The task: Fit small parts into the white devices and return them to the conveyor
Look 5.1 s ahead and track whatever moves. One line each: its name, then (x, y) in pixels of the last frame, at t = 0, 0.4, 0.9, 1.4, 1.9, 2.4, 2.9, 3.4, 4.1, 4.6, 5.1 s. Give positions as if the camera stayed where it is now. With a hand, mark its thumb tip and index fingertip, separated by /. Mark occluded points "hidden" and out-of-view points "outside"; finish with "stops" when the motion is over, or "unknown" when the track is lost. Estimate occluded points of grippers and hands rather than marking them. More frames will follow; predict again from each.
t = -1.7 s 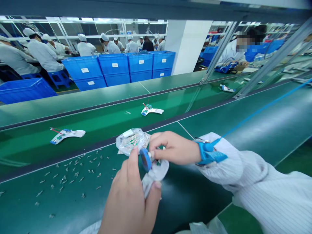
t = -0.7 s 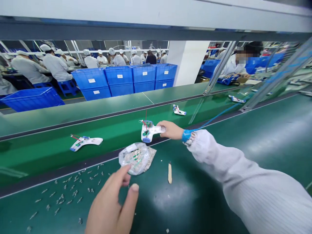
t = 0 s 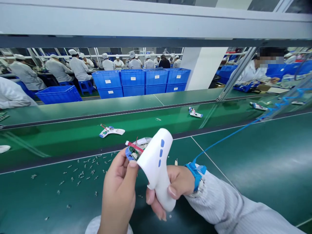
white and blue device shell: (156, 166) (153, 161) (153, 158) (154, 157) (145, 159) (164, 155) (165, 158) (161, 167) (159, 172) (181, 115) (187, 108)
white and blue device shell: (112, 131) (112, 131) (112, 131) (112, 131) (112, 131) (112, 131) (112, 131) (112, 131) (112, 131) (112, 131) (165, 119)
left hand: (136, 153)/(136, 148) (141, 155)/(135, 148) (144, 162)/(140, 151) (135, 151)/(134, 146) (138, 151)/(137, 144) (147, 159)/(143, 146) (152, 164)/(148, 149) (156, 177)/(146, 159) (153, 178)/(145, 161) (159, 174)/(151, 156) unknown
right hand: (174, 190)/(149, 202) (154, 147)/(150, 146) (152, 153)/(154, 161) (145, 157)/(139, 155) (152, 148)/(153, 160) (156, 155)/(158, 169) (161, 159)/(166, 173) (164, 166)/(176, 174) (162, 167)/(174, 176) (177, 112)/(177, 115) (166, 125)/(167, 123)

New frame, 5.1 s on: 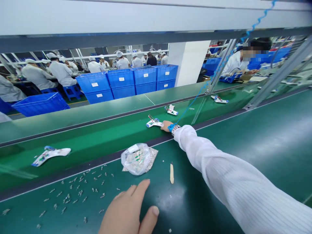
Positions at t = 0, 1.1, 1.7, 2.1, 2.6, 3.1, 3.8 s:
white and blue device shell: (155, 123) (152, 184) (148, 199) (148, 210) (151, 192) (151, 206) (133, 202)
right hand: (158, 126)/(159, 124) outside (143, 177)/(141, 181) (135, 201)/(139, 208) (144, 160)/(137, 158) (146, 185)/(138, 189) (137, 200)/(131, 204)

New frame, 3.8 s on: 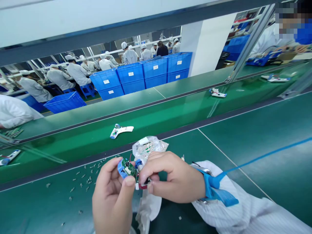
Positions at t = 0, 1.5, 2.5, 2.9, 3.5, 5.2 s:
white and blue device shell: (144, 187) (146, 191) (167, 185) (167, 187) (162, 188) (198, 96)
white and blue device shell: (121, 131) (121, 131) (121, 131) (121, 131) (121, 131) (166, 128)
left hand: (131, 169)/(120, 160) (122, 168)/(122, 161) (148, 179)/(145, 163) (154, 182)/(149, 162) (160, 182)/(147, 164) unknown
right hand: (147, 185)/(140, 187) (150, 188)/(151, 197) (156, 174)/(164, 192) (155, 178)/(169, 193) (162, 180)/(179, 189) (171, 129)/(170, 126)

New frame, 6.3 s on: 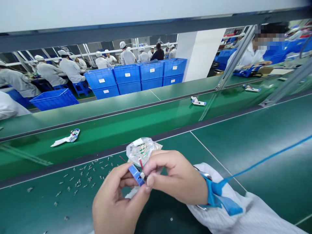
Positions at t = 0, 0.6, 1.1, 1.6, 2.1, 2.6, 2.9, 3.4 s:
white and blue device shell: (139, 178) (147, 176) (152, 190) (144, 175) (154, 184) (161, 185) (163, 185) (160, 188)
left hand: (145, 177)/(134, 167) (144, 178)/(138, 168) (151, 188)/(151, 177) (142, 173)/(136, 160) (144, 174)/(141, 158) (149, 178)/(148, 160) (150, 179)/(148, 158) (153, 191)/(143, 168)
right hand: (145, 177)/(146, 181) (145, 148)/(141, 148) (139, 173)/(144, 179) (155, 165)/(148, 173) (151, 170)/(159, 185) (154, 177)/(162, 190) (157, 176)/(167, 189) (161, 184)/(181, 194)

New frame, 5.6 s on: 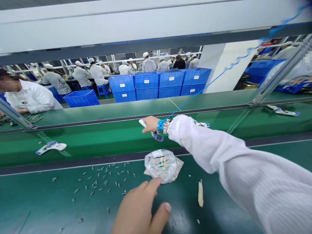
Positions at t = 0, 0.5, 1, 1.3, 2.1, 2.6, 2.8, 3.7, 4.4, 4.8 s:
white and blue device shell: (151, 130) (158, 169) (167, 218) (163, 233) (156, 215) (152, 205) (159, 189) (186, 217) (192, 217) (184, 214)
left hand: (161, 202)/(161, 181) (154, 191)/(164, 177) (157, 210)/(152, 190) (151, 209)/(142, 190) (143, 195)/(131, 186) (146, 185)/(138, 178) (153, 185)/(146, 173) (165, 195)/(156, 172) (167, 198)/(160, 174) (160, 205)/(155, 183)
right hand: (141, 130)/(143, 126) (118, 155)/(125, 137) (125, 163)/(138, 162) (149, 157)/(151, 162) (157, 154)/(152, 149) (151, 176)/(156, 194) (167, 165)/(161, 177) (169, 191)/(184, 214) (175, 193)/(192, 210) (177, 198)/(199, 209)

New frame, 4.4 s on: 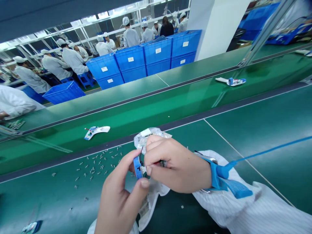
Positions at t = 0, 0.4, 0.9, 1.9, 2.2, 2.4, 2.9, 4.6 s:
white and blue device shell: (149, 185) (145, 183) (152, 187) (156, 98) stops
white and blue device shell: (97, 131) (97, 131) (97, 131) (116, 126) (124, 136) (133, 147) outside (146, 171)
left hand: (146, 171)/(140, 151) (145, 177)/(140, 160) (151, 179)/(142, 157) (158, 192)/(158, 167) (134, 174)/(140, 159) (106, 159)/(111, 154) (160, 204)/(164, 190) (144, 173)/(139, 163)
right hand: (151, 166)/(165, 176) (154, 169)/(171, 174) (156, 173)/(175, 177) (122, 126)/(123, 122) unknown

